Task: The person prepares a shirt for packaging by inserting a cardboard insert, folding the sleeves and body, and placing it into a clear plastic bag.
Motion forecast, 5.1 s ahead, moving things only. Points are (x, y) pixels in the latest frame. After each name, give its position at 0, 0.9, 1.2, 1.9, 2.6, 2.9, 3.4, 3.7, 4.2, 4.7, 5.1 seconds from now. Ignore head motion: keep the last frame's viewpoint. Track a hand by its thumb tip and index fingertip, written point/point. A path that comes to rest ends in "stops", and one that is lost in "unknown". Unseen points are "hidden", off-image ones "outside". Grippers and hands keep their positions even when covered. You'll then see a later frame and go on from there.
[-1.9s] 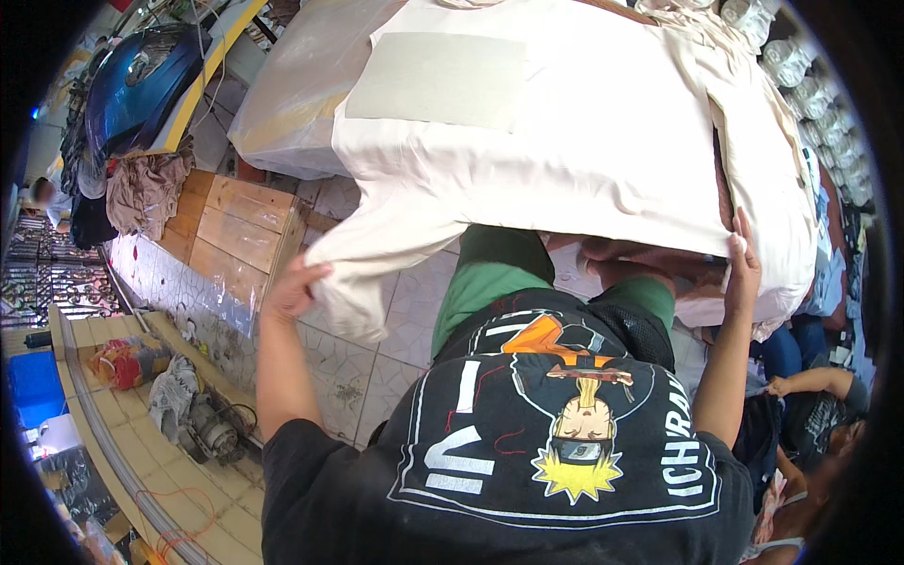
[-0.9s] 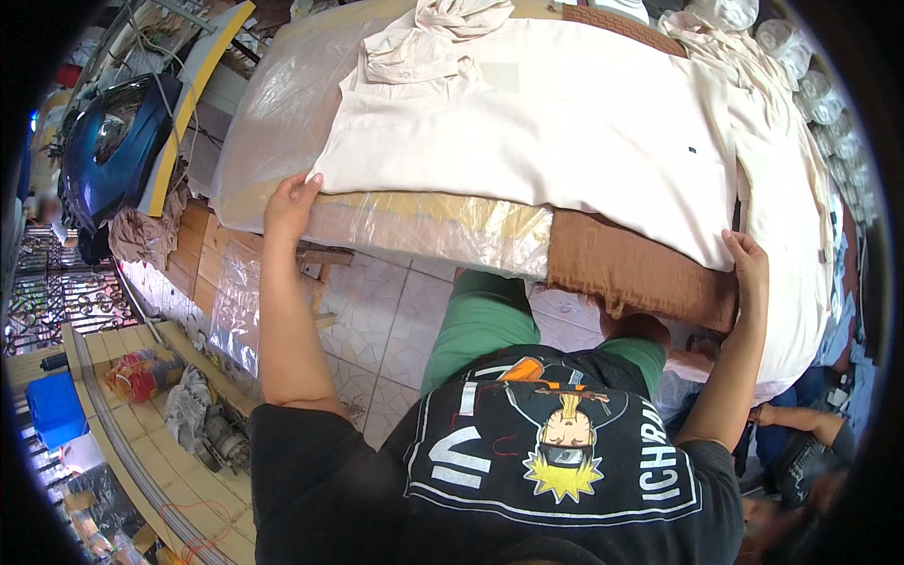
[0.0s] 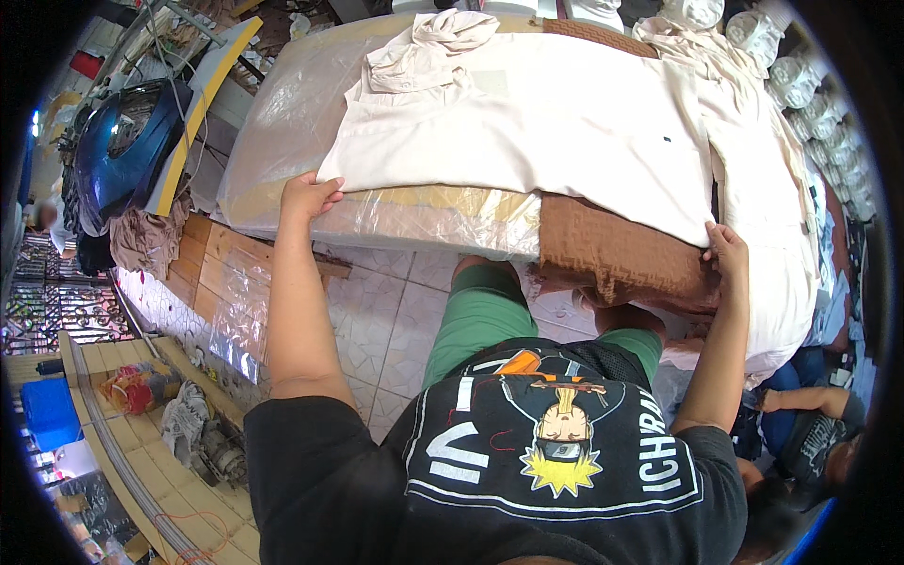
cream long-sleeved shirt: (534, 116) (495, 132) (483, 136) (488, 141) (540, 144) (559, 146) (501, 141) (483, 139) (500, 139) (515, 139) (511, 135)
left hand: (340, 179)/(334, 182) (313, 194)/(315, 199) (314, 203)/(314, 207) (309, 193)/(311, 204) (378, 120)/(385, 86) (379, 111)/(393, 82) (369, 43)/(374, 27) (387, 58)/(396, 38) (368, 160)/(363, 139) (384, 137)/(380, 125) (343, 124)/(342, 113)
right hand: (710, 222)/(707, 230) (510, 100)/(507, 87) (491, 99)/(487, 88) (488, 102)/(487, 95) (698, 151)/(695, 137) (694, 185)/(692, 175) (506, 107)/(472, 108) (492, 83)/(473, 98) (577, 175)/(573, 193) (562, 156)/(575, 157) (595, 140)/(606, 140)

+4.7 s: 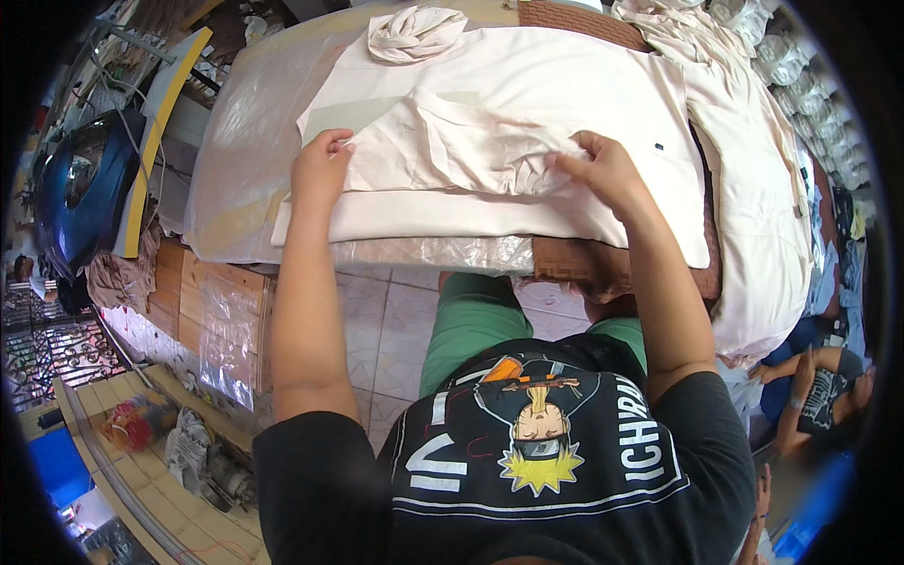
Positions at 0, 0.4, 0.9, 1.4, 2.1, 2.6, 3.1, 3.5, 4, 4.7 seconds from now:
cream long-sleeved shirt: (497, 138) (492, 134) (493, 136) (535, 140) (513, 146) (519, 137) (521, 140) (533, 139) (562, 134) (583, 146)
left hand: (352, 147)/(346, 134) (305, 137)/(303, 124) (309, 142)/(304, 134) (390, 68)/(382, 28) (369, 31)/(362, 15) (441, 100)/(439, 88) (450, 97)/(437, 94) (453, 94)/(436, 99) (464, 117)/(463, 93) (498, 178)/(493, 134)
right hand: (551, 157)/(564, 154) (585, 135)/(595, 132) (605, 150)/(612, 145) (665, 84)/(670, 73) (657, 62)/(656, 50) (669, 160)/(666, 148) (682, 179)/(685, 168) (685, 176)/(689, 173) (676, 196)/(684, 198) (683, 246)/(685, 251)

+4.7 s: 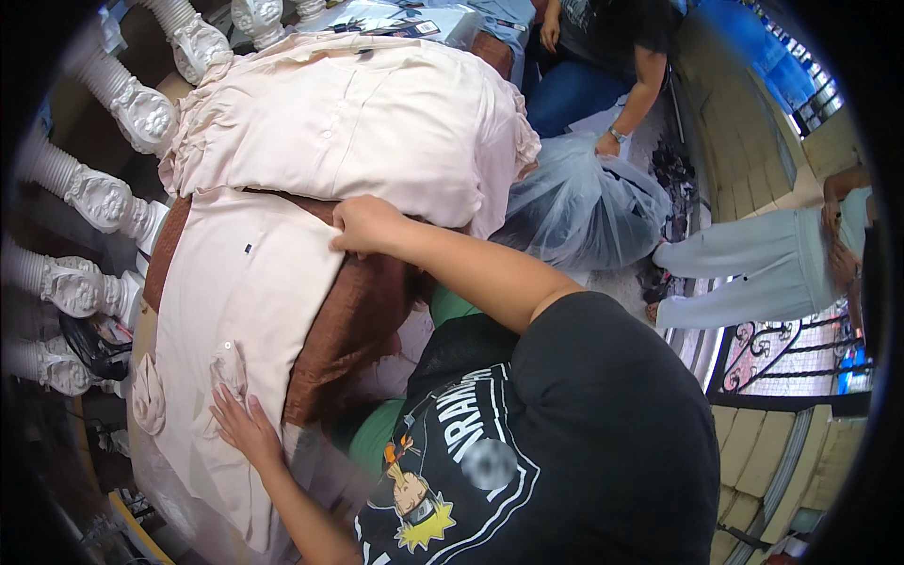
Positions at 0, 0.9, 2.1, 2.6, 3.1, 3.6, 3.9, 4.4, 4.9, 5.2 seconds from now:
cream long-sleeved shirt: (229, 336) (230, 373) (238, 429) (240, 410) (258, 369) (261, 365) (258, 366) (263, 362) stops
left hand: (251, 398)/(222, 386) (153, 423)/(129, 419) (273, 544)/(262, 533) (283, 553)/(270, 540) (209, 448)/(191, 448) (212, 450)/(195, 449) unknown
right hand: (338, 248)/(349, 240) (215, 223)/(208, 213) (295, 235)/(275, 240) (309, 228)/(300, 235) (258, 262)/(244, 233) (263, 204)/(281, 188) (270, 239)/(266, 220) (273, 228)/(277, 201) (265, 187)/(274, 184) (269, 190)/(272, 177)

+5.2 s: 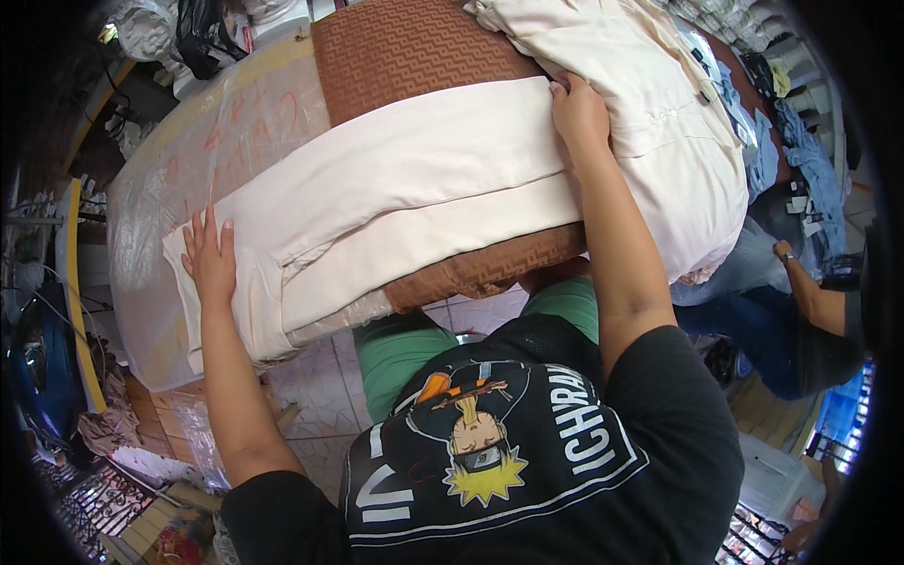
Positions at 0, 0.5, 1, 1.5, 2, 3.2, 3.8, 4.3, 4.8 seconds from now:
cream long-sleeved shirt: (381, 198) (380, 200) (406, 186) (434, 186) (390, 205) (277, 316) (282, 285) (318, 231) (341, 223)
right hand: (552, 85)/(561, 78) (504, 122)/(524, 84) (608, 141)/(606, 127) (646, 157)/(642, 142) (555, 125)/(559, 92) (353, 453)/(280, 416) (280, 332)/(259, 311) (356, 148)/(353, 149) (490, 95)/(481, 83)

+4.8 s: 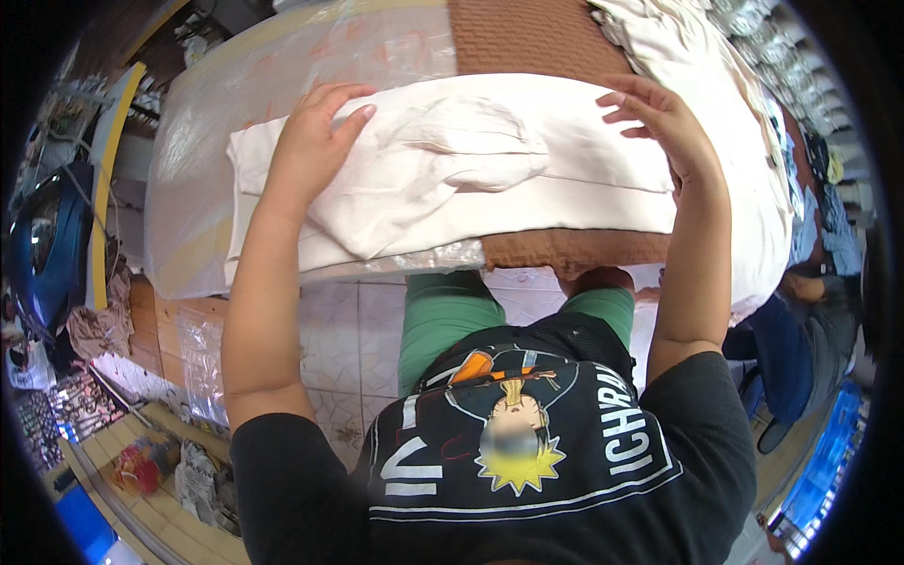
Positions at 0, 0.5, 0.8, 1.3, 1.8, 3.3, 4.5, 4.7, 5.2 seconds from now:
cream long-sleeved shirt: (449, 167) (494, 163) (505, 162) (510, 160) (473, 159) (468, 163) (413, 168) (410, 165) (476, 169)
left hand: (368, 112)/(365, 92) (586, 175)/(580, 131) (587, 199)/(590, 152) (531, 145)/(529, 107) (573, 134)/(572, 144) (529, 131)/(521, 90) (572, 201)/(578, 160) (565, 199)/(575, 157) (627, 242)/(643, 205)
right hand: (617, 97)/(605, 84) (657, 163)/(669, 168) (640, 169)/(656, 163) (645, 161)/(648, 162) (607, 143)/(612, 110) (599, 223)/(604, 219) (597, 157)/(570, 117) (570, 124)/(548, 101) (654, 165)/(633, 149)

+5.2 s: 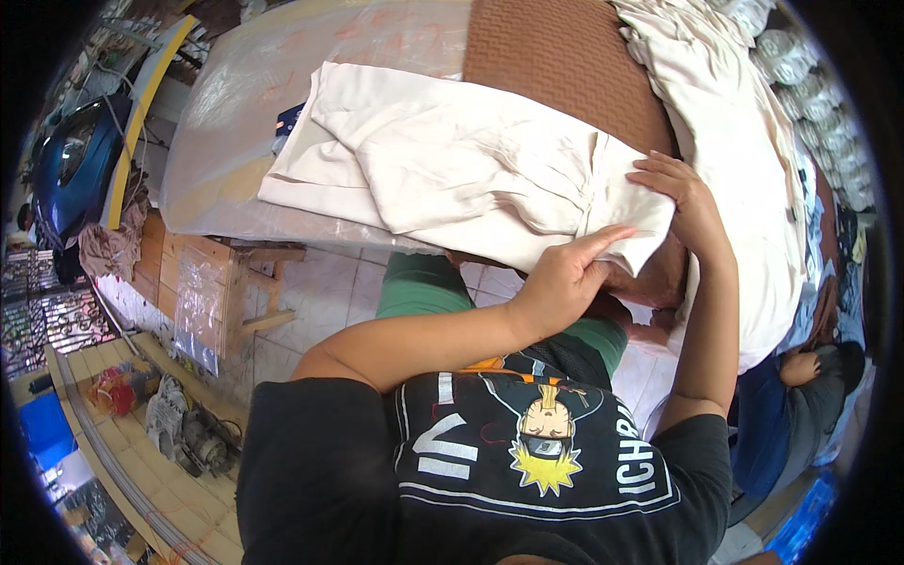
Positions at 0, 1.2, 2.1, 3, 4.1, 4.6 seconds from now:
cream long-sleeved shirt: (466, 162) (378, 146) (364, 153) (375, 146) (359, 136) (362, 136)
left hand: (603, 262)/(628, 227) (306, 168)/(304, 168) (281, 183)/(273, 174) (341, 117)/(344, 89) (409, 177)/(434, 133) (416, 178)/(435, 131)
right hand: (657, 193)/(637, 173) (360, 59)/(363, 52) (338, 72)/(348, 65) (395, 195)/(384, 147) (436, 182)/(435, 172) (440, 189)/(433, 178)

